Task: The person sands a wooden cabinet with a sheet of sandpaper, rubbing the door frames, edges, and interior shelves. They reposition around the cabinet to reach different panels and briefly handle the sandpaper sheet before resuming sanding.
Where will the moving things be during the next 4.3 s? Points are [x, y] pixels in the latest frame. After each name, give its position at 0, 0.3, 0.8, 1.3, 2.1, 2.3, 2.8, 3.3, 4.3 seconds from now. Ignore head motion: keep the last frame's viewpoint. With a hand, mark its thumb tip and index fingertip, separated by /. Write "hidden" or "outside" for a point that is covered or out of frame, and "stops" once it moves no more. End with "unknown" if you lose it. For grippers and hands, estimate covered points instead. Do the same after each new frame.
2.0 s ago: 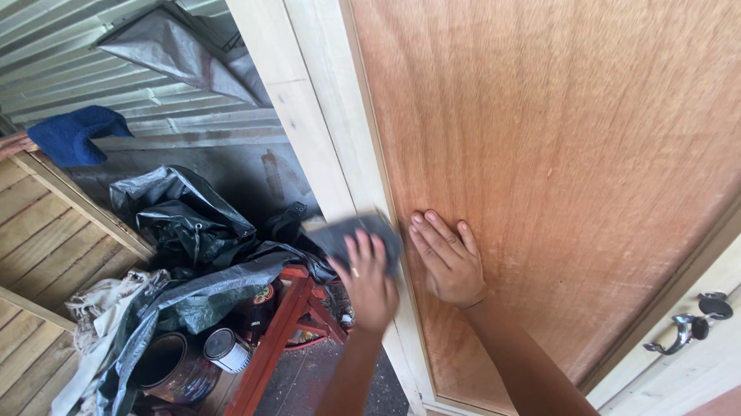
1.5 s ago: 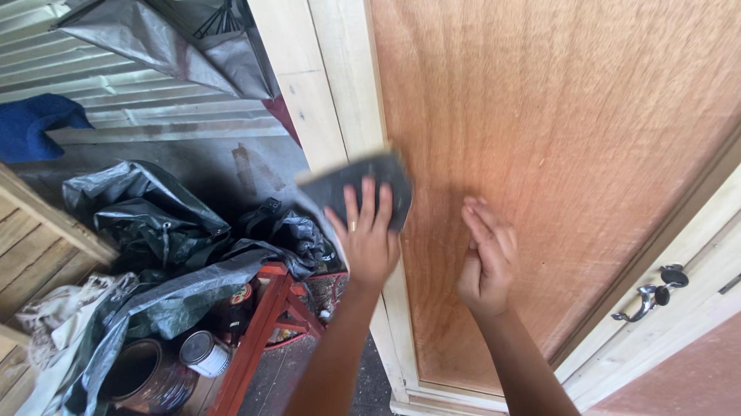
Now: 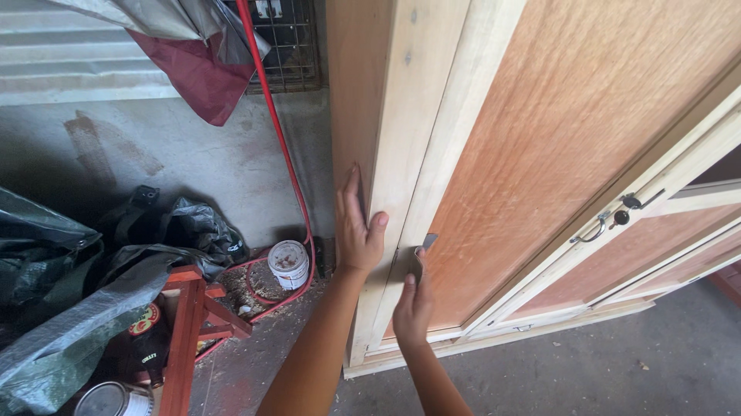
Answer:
dark folded sandpaper sheet: [421, 254] [427, 255] [417, 265] [426, 234] [413, 211] [410, 175] [414, 213] [416, 210] [404, 176]
left hand: [385, 212]/[352, 168] [386, 215]/[352, 171] [372, 219]/[345, 172] [371, 219]/[346, 173] [353, 206]/[315, 175] [360, 182]/[303, 154] [372, 192]/[301, 163] [373, 192]/[298, 165] [354, 187]/[299, 162]
right hand: [418, 260]/[426, 236] [416, 252]/[430, 236] [416, 251]/[413, 244] [419, 237]/[416, 230] [404, 220]/[404, 199] [405, 213]/[411, 187] [403, 219]/[405, 192] [406, 205]/[406, 180] [398, 236]/[406, 195]

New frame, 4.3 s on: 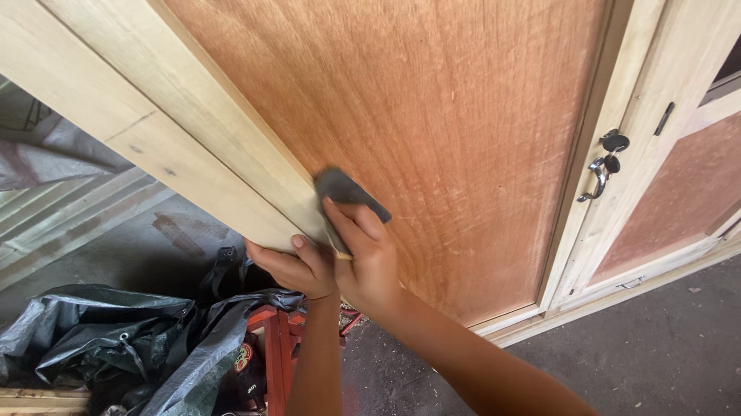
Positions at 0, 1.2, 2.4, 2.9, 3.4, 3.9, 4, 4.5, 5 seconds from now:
dark folded sandpaper sheet: [345, 203] [393, 261] [399, 271] [396, 262] [394, 253] [368, 222] [388, 250] [382, 239] [366, 208]
left hand: [295, 235]/[247, 228] [340, 246]/[287, 229] [341, 249]/[289, 233] [341, 249]/[294, 234] [343, 250]/[292, 234] [345, 244]/[293, 230] [345, 245]/[293, 230] [347, 235]/[293, 219] [264, 151]/[183, 118]
right hand: [363, 260]/[349, 224] [384, 267]/[378, 252] [388, 276]/[383, 257] [396, 281]/[389, 266] [401, 285]/[393, 269] [378, 261]/[368, 239] [382, 265]/[371, 241] [378, 254]/[364, 221] [359, 214]/[342, 179]

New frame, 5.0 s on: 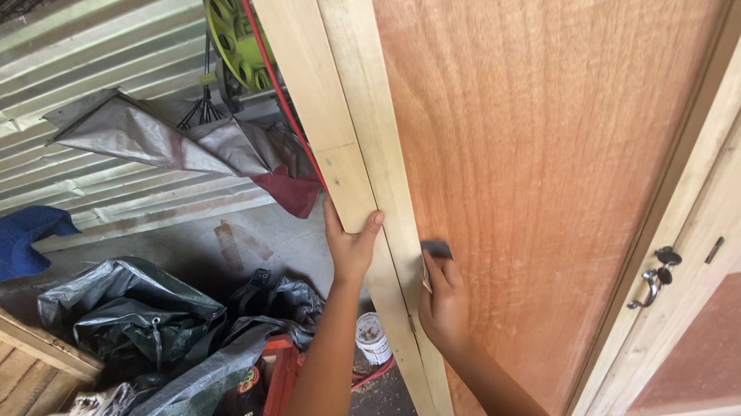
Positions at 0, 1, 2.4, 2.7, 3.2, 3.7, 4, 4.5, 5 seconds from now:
dark folded sandpaper sheet: [434, 257] [430, 235] [439, 275] [431, 240] [435, 272] [437, 305] [436, 311] [438, 330] [442, 348]
left hand: [389, 186]/[336, 150] [385, 191]/[340, 159] [375, 200]/[345, 172] [374, 208]/[344, 181] [366, 222]/[338, 193] [385, 279]/[347, 251] [405, 316]/[379, 295] [396, 335]/[380, 315] [391, 342]/[381, 321]
right hand: [426, 261]/[422, 227] [426, 251]/[414, 211] [428, 269]/[422, 247] [435, 281]/[424, 246] [432, 299]/[424, 268] [430, 313]/[427, 286] [431, 351]/[430, 330] [434, 368]/[434, 344] [438, 370]/[438, 347]

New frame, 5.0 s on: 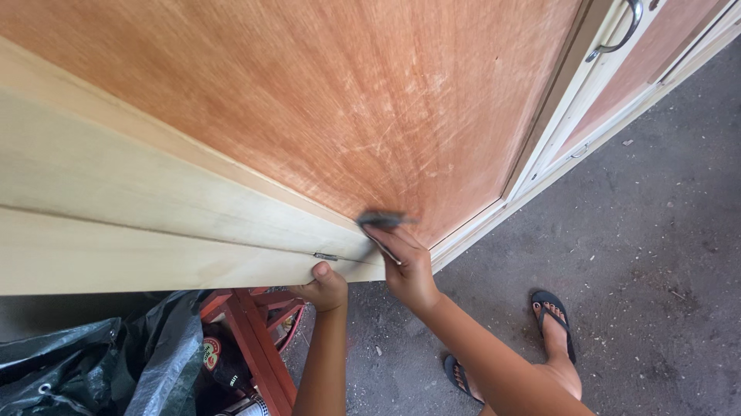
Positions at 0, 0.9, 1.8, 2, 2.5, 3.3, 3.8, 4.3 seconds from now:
dark folded sandpaper sheet: [380, 226] [392, 233] [403, 236] [389, 217] [360, 301] outside outside outside
left hand: [320, 266]/[297, 238] [317, 262]/[298, 237] [318, 257]/[309, 236] [322, 240]/[290, 223] [289, 322]/[279, 295] outside outside outside
right hand: [387, 250]/[375, 230] [394, 254]/[380, 232] [400, 253]/[386, 235] [399, 248]/[388, 231] [354, 294]/[334, 281] outside outside outside

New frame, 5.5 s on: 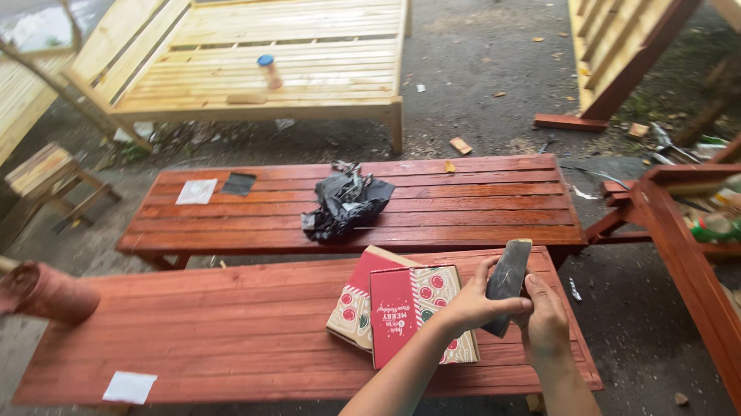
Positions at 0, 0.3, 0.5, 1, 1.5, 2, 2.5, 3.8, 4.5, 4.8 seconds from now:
dark folded sandpaper sheet: [507, 284] [571, 314] [635, 350] outside outside outside outside outside outside hidden
left hand: [522, 305]/[498, 257] [587, 332]/[567, 280] [625, 345]/[629, 320] outside outside unknown
right hand: [534, 279]/[512, 265] [596, 316]/[587, 293] [669, 366]/[626, 326] outside outside outside unknown

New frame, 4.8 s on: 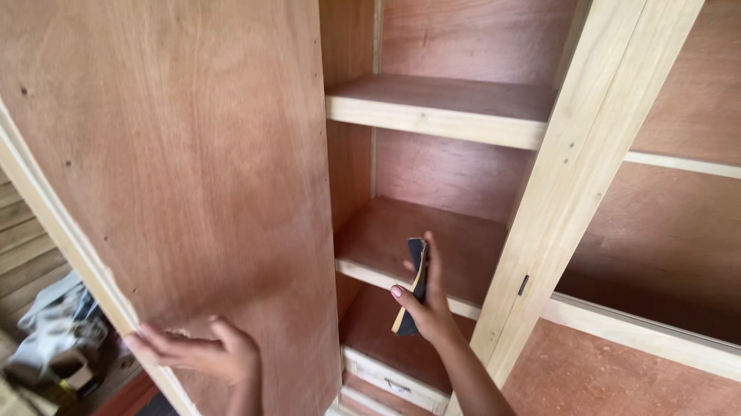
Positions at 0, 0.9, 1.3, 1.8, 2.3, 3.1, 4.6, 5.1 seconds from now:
dark folded sandpaper sheet: [413, 287] [397, 125] [457, 144] [465, 153] [429, 149] [479, 142] [528, 167] [533, 157]
tall wooden cabinet door: [191, 191] [237, 64] stops
left hand: [208, 315]/[138, 331] [336, 194]/[306, 156] [364, 169]/[343, 131] [369, 128]/[379, 83] [367, 127]/[382, 99] [370, 132]/[383, 106] stops
right hand: [399, 291]/[433, 243] [365, 132]/[380, 61] [425, 158]/[463, 107] [447, 165]/[488, 120] [428, 163]/[459, 110] [456, 148]/[510, 104] [507, 174]/[565, 134] [500, 181]/[551, 142]

